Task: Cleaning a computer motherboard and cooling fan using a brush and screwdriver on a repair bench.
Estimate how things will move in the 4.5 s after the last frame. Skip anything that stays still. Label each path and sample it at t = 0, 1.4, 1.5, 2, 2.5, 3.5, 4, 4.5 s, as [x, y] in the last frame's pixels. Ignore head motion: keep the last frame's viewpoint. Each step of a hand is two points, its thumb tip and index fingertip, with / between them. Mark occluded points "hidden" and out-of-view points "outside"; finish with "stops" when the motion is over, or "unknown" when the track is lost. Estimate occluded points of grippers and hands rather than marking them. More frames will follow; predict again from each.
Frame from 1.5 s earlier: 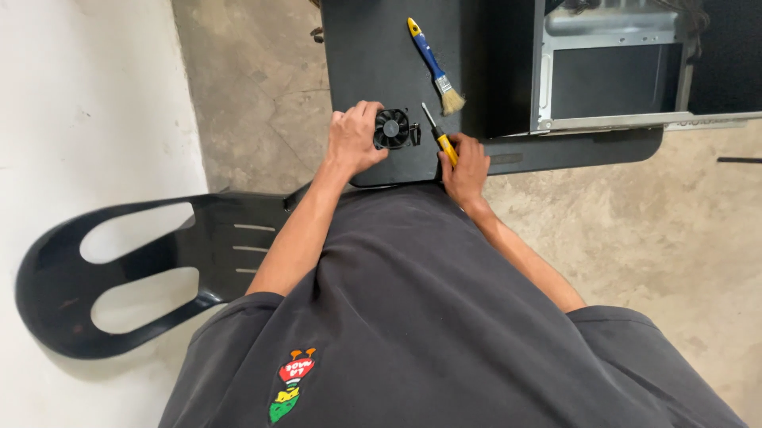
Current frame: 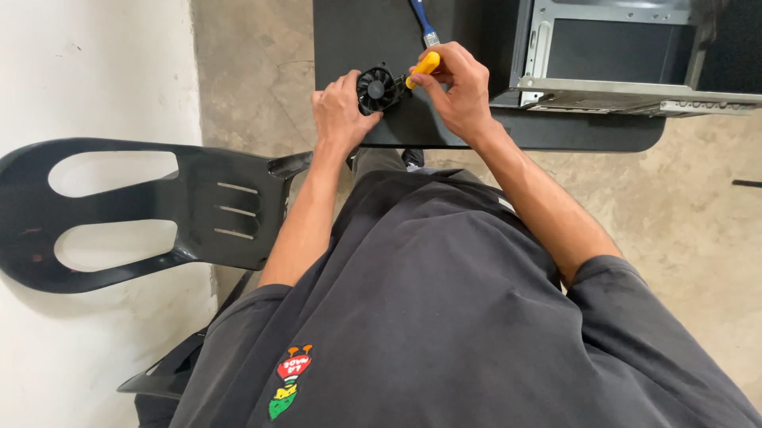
black cooling fan: [376, 89] [378, 82] [378, 85] [382, 85] [380, 101] [369, 81] [362, 70] [375, 71]
yellow-handled screwdriver: [418, 73] hidden hidden [381, 75] [376, 102] hidden hidden [438, 53]
left hand: [380, 112]/[356, 74] [382, 107]/[360, 67] [382, 106]/[360, 65] [382, 105]/[362, 63] [384, 108]/[363, 71] [379, 96]/[361, 76] [367, 96]/[350, 52] [382, 92]/[360, 55]
right hand: [411, 73]/[422, 63] [403, 90]/[415, 81] [407, 76]/[410, 79] [389, 71]/[397, 62] [376, 94]/[380, 95] [362, 75]/[368, 76] unknown

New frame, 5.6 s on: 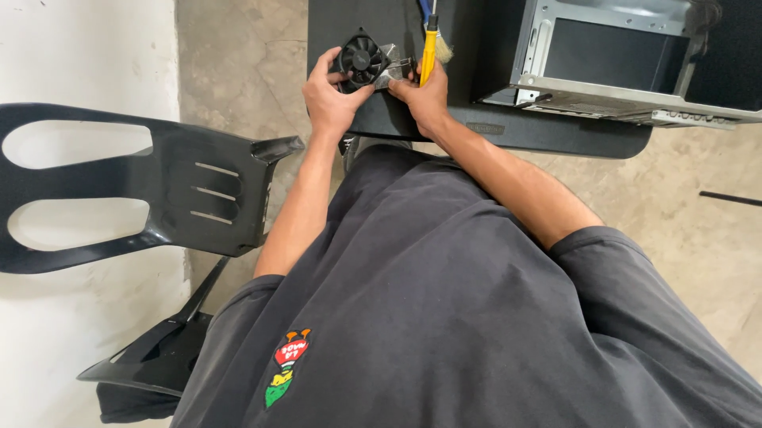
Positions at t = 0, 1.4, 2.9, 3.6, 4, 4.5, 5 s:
black cooling fan: [361, 59] [365, 66] [343, 92] [349, 49] [349, 13] outside outside
yellow-handled screwdriver: [431, 40] [386, 61] [344, 81] [394, 30] [414, 93] [444, 13] outside
left hand: [373, 83]/[341, 50] [371, 88]/[343, 48] [370, 89]/[345, 59] [361, 76]/[322, 32] [357, 46]/outside [344, 22]/outside [334, 16]/outside
right hand: [391, 82]/[418, 71] [395, 67]/[394, 55] [362, 73]/[367, 83] [407, 27]/[412, 23] [427, 95]/[435, 91] [443, 32]/[455, 41] [421, 18]/[435, 4]

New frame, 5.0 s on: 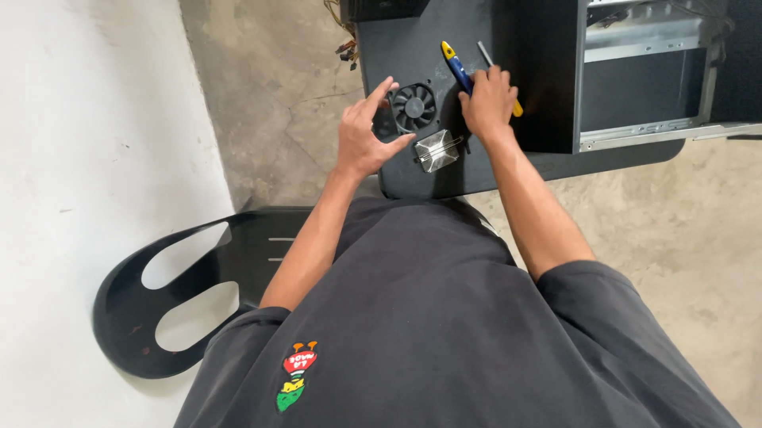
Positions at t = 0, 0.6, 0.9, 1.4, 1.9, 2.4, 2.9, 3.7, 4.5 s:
black cooling fan: [413, 107] [446, 101] [476, 105] [502, 140] [495, 138] [485, 134] [494, 128] [536, 158] [543, 184]
blue and yellow paintbrush: [463, 78] [478, 97] [529, 108] [567, 146] [543, 148] [531, 146] [570, 129] [734, 116] [687, 104]
left hand: [414, 136]/[391, 82] [446, 134]/[435, 73] [472, 148]/[473, 79] [498, 182]/[495, 118] [488, 179]/[491, 118] [485, 172]/[476, 108] [492, 164]/[478, 101] [524, 196]/[514, 128] [523, 207]/[535, 158]
right hand: [462, 95]/[473, 82] [451, 103]/[455, 99] [500, 118]/[503, 114] [549, 151]/[546, 149] [526, 155]/[524, 151] [516, 161]/[516, 160] [538, 148]/[537, 146] [714, 114]/[694, 109] [683, 96]/[667, 110]

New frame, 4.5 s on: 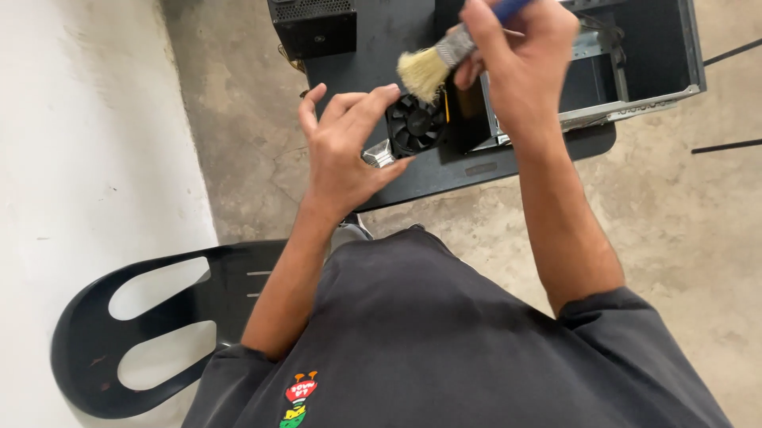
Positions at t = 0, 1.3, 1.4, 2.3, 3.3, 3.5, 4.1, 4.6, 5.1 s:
black cooling fan: [416, 121] outside outside [358, 12] outside outside outside outside outside
blue and yellow paintbrush: [488, 21] outside outside outside outside outside outside outside outside
left hand: [413, 152]/[394, 91] [307, 29]/[301, 27] [296, 28]/[323, 41] outside/[330, 6] [294, 185]/[296, 182] [310, 257]/[311, 258] [320, 268]/[324, 274] [321, 267]/[325, 271] [314, 256]/[317, 259]
right hand: [470, 6]/[472, 26] outside/[415, 3] outside [374, 10]/[378, 13] outside outside outside outside outside

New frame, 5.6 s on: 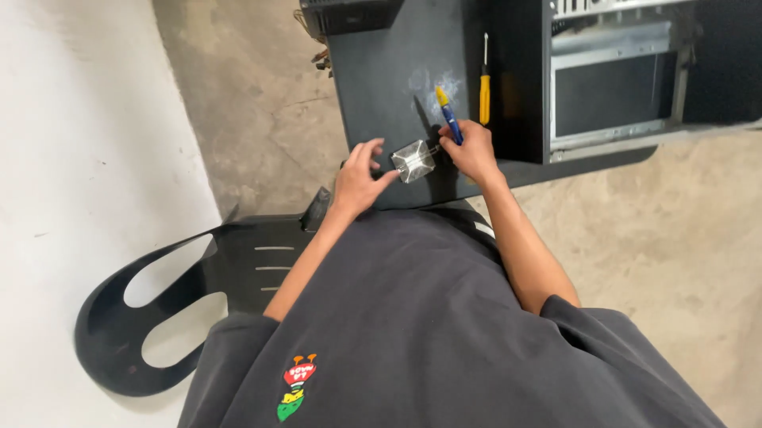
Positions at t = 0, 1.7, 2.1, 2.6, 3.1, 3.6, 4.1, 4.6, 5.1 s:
finned aluminium heatsink: [413, 160] [399, 161] [400, 160] [395, 145] [433, 135] [443, 174] [468, 180] [517, 196] [532, 211]
blue and yellow paintbrush: [454, 126] outside outside [437, 41] [487, 110] [517, 146] [631, 154] [632, 248] [656, 239]
heatsink retention clip with black lever: [436, 150] outside hidden hidden hidden hidden hidden hidden hidden
left hand: [394, 173]/[380, 145] [399, 179]/[387, 142] [400, 178]/[387, 142] [406, 164]/[387, 132] [435, 153]/[433, 112] [438, 197]/[436, 163] [480, 208]/[458, 142] [520, 214]/[529, 148] [518, 231]/[547, 171]
right hand: [442, 135]/[443, 131] outside outside [414, 51]/[412, 42] [446, 130]/[456, 103] [453, 174]/[474, 136] [654, 152]/[575, 139] [611, 258]/[586, 217] [616, 240]/[599, 234]

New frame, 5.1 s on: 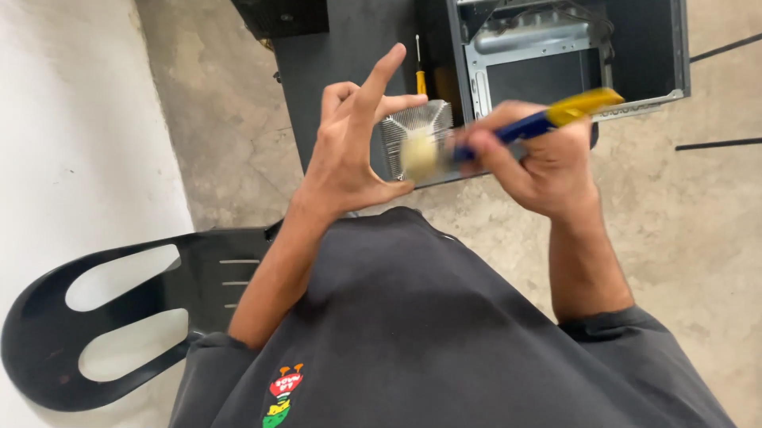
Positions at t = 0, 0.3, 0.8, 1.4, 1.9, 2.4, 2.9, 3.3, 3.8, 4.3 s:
finned aluminium heatsink: [417, 139] [406, 136] [396, 141] [363, 95] [333, 116] [347, 136] [337, 120] [341, 122] [356, 120] [350, 133]
blue and yellow paintbrush: [510, 132] [524, 111] [558, 85] [455, 141] [433, 164] [551, 91] [433, 161] [458, 118] [423, 125] [485, 110]
left hand: [415, 169]/[391, 66] [423, 163]/[373, 62] [390, 174]/[373, 54] [331, 108]/[374, 83] [301, 135]/[339, 109] [304, 148]/[367, 116] [370, 140]/[293, 85] [372, 139]/[290, 79] [378, 156]/[329, 76] [373, 175]/[299, 100]
right hand: [471, 135]/[464, 140] [487, 107]/[484, 107] [566, 59]/[527, 85] [443, 179]/[437, 135] [431, 184]/[409, 165] [541, 74]/[529, 57] [424, 203]/[411, 137] [444, 113]/[438, 102] [401, 117]/[391, 123] [494, 87]/[476, 108]

